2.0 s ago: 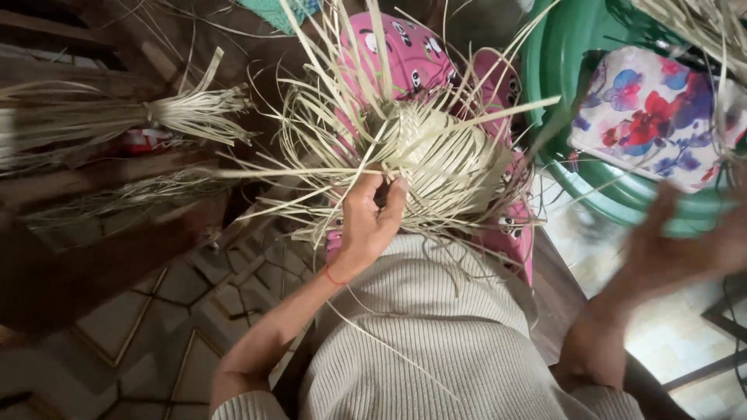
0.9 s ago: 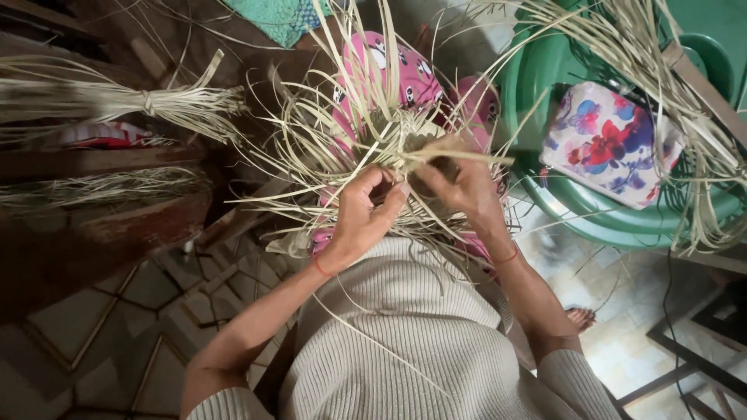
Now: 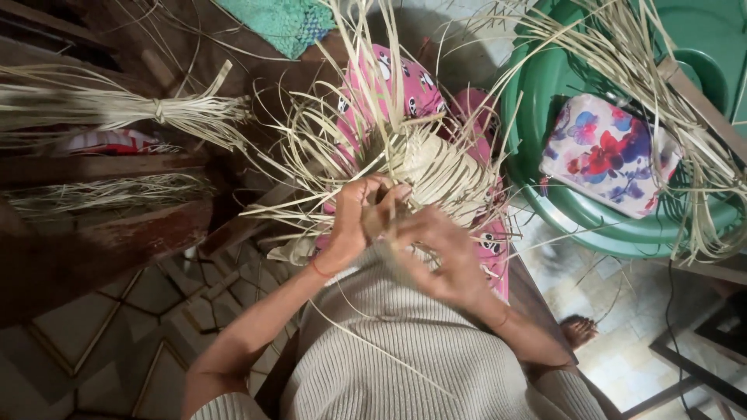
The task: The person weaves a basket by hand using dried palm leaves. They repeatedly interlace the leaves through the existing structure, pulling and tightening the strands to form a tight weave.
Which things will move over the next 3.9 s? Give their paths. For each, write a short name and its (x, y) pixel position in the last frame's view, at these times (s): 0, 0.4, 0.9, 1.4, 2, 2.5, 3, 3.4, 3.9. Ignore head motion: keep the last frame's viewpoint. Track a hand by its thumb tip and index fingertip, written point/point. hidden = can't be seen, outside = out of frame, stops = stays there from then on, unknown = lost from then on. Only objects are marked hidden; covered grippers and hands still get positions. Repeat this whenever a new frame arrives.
left hand: (402, 188)/(389, 204) (402, 199)/(392, 211) (397, 197)/(395, 194) (394, 209)/(401, 201) (398, 194)/(401, 197) (383, 222)/(397, 211) (395, 212)/(401, 212) stops
right hand: (398, 255)/(397, 246) (364, 289)/(350, 287) (401, 287)/(381, 284) (509, 187)/(510, 177) (409, 269)/(392, 261) (418, 245)/(415, 212) (417, 234)/(416, 217) (419, 229)/(419, 222) (426, 233)/(415, 229)

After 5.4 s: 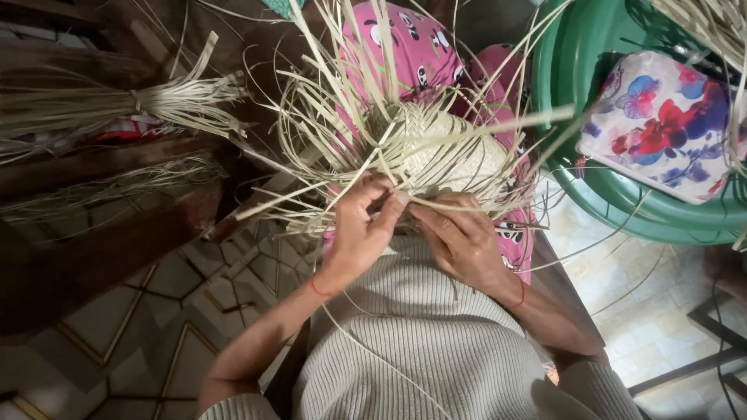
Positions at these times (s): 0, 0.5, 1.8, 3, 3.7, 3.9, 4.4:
partly woven palm-leaf basket: (427, 154) (426, 152) (433, 155) (402, 144) stops
left hand: (402, 196)/(404, 201) (406, 191)/(400, 203) (409, 204)/(403, 196) (382, 173)/(383, 191) (383, 178)/(381, 196) (384, 177)/(383, 194) (378, 174)/(380, 195)
right hand: (422, 214)/(410, 210) (425, 212)/(411, 209) (421, 197)/(416, 189) (460, 130)/(433, 138) (458, 134)/(436, 136) (456, 136)/(436, 137) (451, 148)/(444, 143)

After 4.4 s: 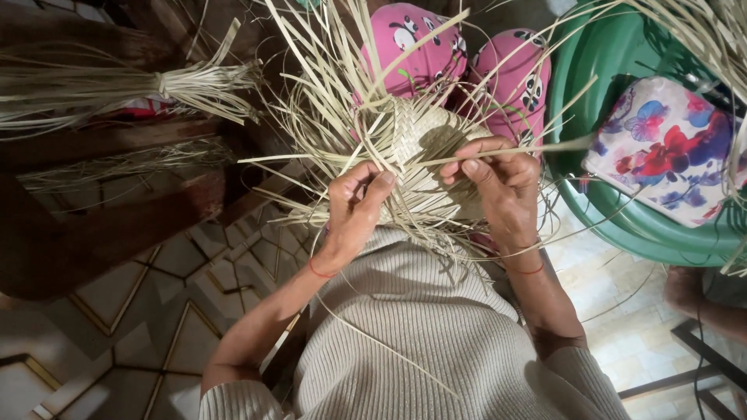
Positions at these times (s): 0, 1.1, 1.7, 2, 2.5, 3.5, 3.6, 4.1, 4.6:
left hand: (392, 176)/(392, 197) (399, 181)/(397, 177) (401, 174)/(398, 178) (403, 173)/(397, 179) (401, 174)/(395, 183) (401, 175)/(402, 172) (396, 175)/(398, 175) (401, 175)/(400, 178) (404, 175)/(405, 180)
right hand: (464, 158)/(458, 153) (464, 154)/(456, 153) (473, 154)/(460, 155) (467, 157)/(454, 161) (471, 155)/(457, 160) (739, 109)/(738, 94) (703, 103)/(667, 85) (567, 96)/(554, 95) (459, 193)/(439, 180)

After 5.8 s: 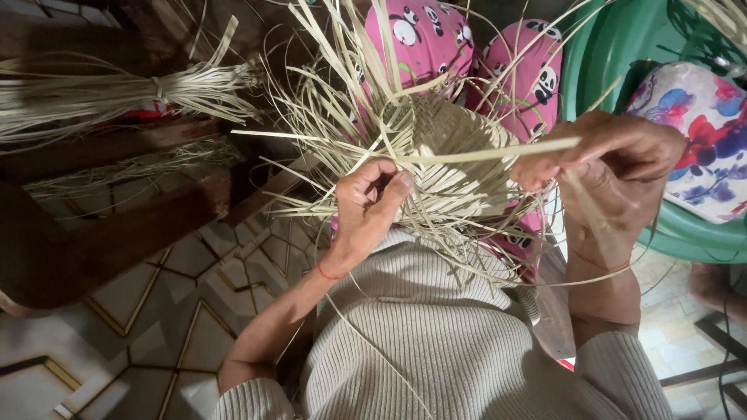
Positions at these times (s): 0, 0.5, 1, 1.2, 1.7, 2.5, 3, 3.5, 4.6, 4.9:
right hand: (570, 175)/(571, 162) (552, 172)/(553, 171) (518, 179)/(501, 179) (461, 173)/(453, 166) (478, 155)/(476, 152) (473, 137)/(467, 138) (446, 152)/(450, 149) (444, 142)/(443, 150) (442, 145)/(444, 153) (440, 151)/(438, 154)

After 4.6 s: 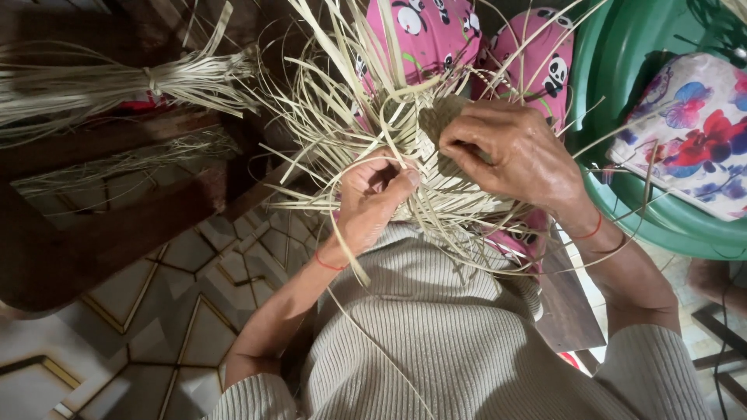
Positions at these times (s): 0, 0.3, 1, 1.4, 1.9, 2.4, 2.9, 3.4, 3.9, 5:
partly woven palm-leaf basket: (438, 146) (438, 147) (441, 146) (443, 146) (442, 146) (444, 146) (444, 146) (445, 145) (453, 149) (459, 157)
left hand: (417, 180)/(418, 172) (415, 176)/(417, 180) (427, 179)/(425, 176) (427, 182)/(425, 177) (429, 177)/(423, 183) (432, 178)/(427, 176) (431, 176)/(429, 170) (436, 175)/(430, 184) (441, 177)/(435, 192) (437, 193)/(435, 202)
right hand: (448, 140)/(449, 149) (446, 147)/(444, 150) (449, 155)/(450, 156) (452, 155)/(451, 157) (450, 148)/(449, 152) (453, 149)/(451, 149) (447, 158)/(445, 158) (436, 190)/(436, 171) (445, 183)/(443, 184) (459, 197)/(461, 183)

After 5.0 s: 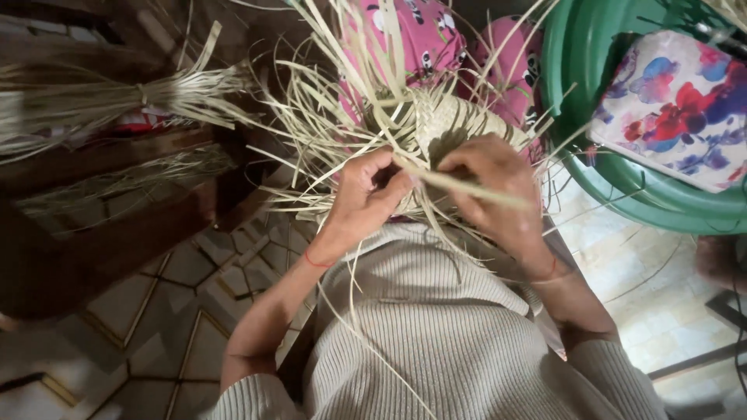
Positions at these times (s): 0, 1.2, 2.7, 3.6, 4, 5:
left hand: (418, 175)/(417, 184) (420, 169)/(414, 187) (392, 185)/(400, 190) (409, 199)/(413, 188) (414, 198)/(414, 186) (406, 179)/(406, 181)
right hand: (443, 181)/(445, 168) (453, 188)/(450, 179) (427, 220)/(411, 212) (433, 210)/(423, 206) (435, 164)/(433, 163) (440, 164)/(434, 144)

